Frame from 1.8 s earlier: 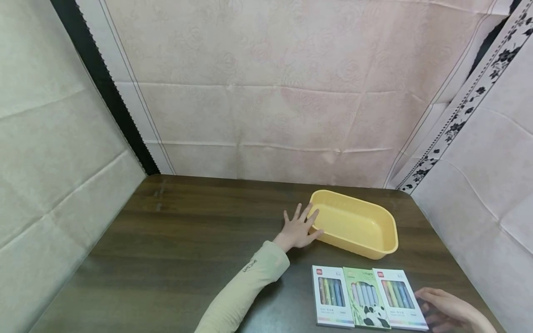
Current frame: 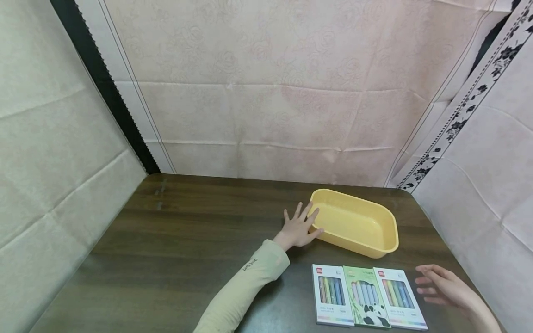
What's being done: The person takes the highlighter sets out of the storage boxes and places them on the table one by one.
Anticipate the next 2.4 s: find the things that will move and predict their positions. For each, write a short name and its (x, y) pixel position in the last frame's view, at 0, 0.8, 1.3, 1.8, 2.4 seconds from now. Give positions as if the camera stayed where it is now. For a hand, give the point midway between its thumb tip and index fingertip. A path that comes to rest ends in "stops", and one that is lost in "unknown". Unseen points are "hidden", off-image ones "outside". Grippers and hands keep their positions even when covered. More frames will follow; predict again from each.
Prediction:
right hand: (418, 272) (406, 256) (396, 250) (383, 244) unknown

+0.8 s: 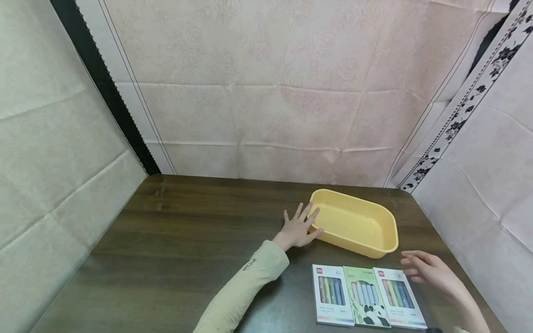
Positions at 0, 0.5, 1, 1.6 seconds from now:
right hand: (405, 256) (396, 250) (382, 244) unknown

